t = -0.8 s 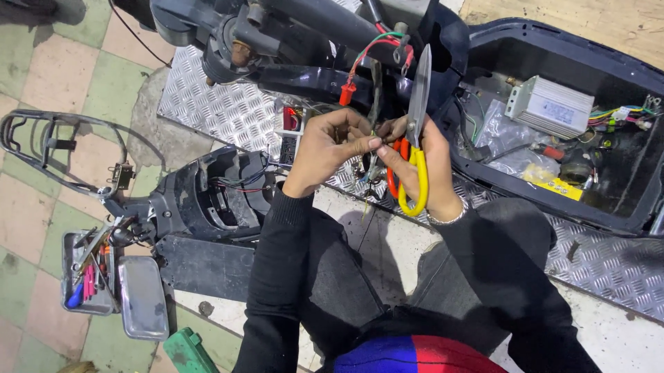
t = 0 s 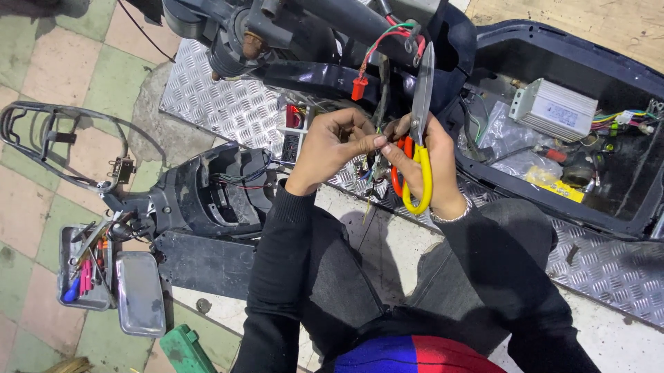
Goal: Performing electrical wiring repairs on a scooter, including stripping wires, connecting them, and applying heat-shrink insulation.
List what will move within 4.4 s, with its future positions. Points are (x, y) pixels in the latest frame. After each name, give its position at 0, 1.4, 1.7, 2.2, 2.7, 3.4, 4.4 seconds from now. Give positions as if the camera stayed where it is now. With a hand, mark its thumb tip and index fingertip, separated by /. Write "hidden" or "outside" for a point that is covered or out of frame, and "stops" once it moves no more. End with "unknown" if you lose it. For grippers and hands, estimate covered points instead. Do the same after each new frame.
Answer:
left hand: (382, 139)/(373, 135) (378, 164)/(378, 146) (377, 166)/(378, 149) (376, 168)/(383, 154) (380, 175)/(381, 161) (381, 171)/(372, 175) (377, 181)/(374, 169)

